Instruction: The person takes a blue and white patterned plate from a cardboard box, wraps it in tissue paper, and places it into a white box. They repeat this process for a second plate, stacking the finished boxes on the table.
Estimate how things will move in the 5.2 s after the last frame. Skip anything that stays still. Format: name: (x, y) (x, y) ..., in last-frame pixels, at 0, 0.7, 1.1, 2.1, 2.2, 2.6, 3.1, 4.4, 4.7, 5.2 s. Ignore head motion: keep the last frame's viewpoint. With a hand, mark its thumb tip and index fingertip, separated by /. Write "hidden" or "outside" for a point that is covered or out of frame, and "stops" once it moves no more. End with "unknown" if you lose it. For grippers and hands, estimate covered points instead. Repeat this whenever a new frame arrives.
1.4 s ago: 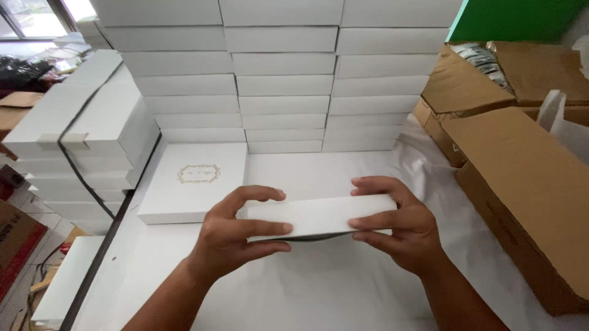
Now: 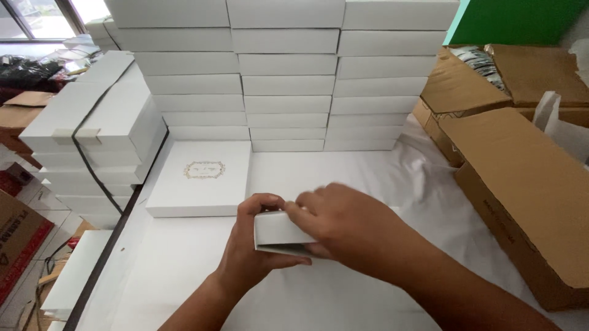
white gift box with gold emblem: (318, 232) (318, 219) (318, 216) (325, 215) (326, 213) (327, 221) (322, 245) (324, 224) (313, 254) (318, 263)
left hand: (308, 263)/(273, 201) (306, 242)/(273, 197) (301, 242)/(263, 192) (298, 246)/(288, 213) (299, 236)/(288, 213) (298, 244)/(292, 234) (320, 275)/(315, 240) (311, 254)/(280, 196) (234, 282)/(261, 282) (290, 309)/(274, 279)
right hand: (308, 245)/(289, 206) (295, 234)/(277, 186) (310, 221)/(273, 195) (378, 227)/(375, 206) (374, 227)/(373, 208) (365, 233)/(361, 228) (360, 267)/(361, 260) (362, 233)/(363, 202) (356, 301)/(358, 268) (381, 314)/(400, 254)

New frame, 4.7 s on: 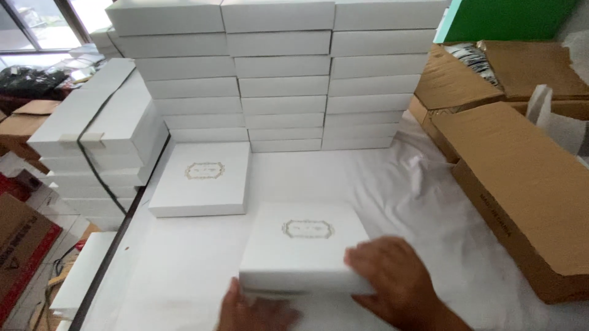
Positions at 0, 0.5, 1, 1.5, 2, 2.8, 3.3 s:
white gift box with gold emblem: (306, 246) (313, 257) (304, 219) (208, 171) (194, 167) stops
left hand: (233, 278)/(259, 277) (285, 301)/(270, 274) (246, 262)/(237, 225) (158, 179)/(166, 174) (164, 188)/(141, 161) (176, 211)/(145, 167) (173, 209)/(147, 163)
right hand: (348, 291)/(349, 259) (373, 304)/(393, 246) (344, 253)/(341, 234) (239, 179)/(248, 181) (233, 207)/(245, 159) (234, 206)/(232, 165) (231, 211)/(232, 170)

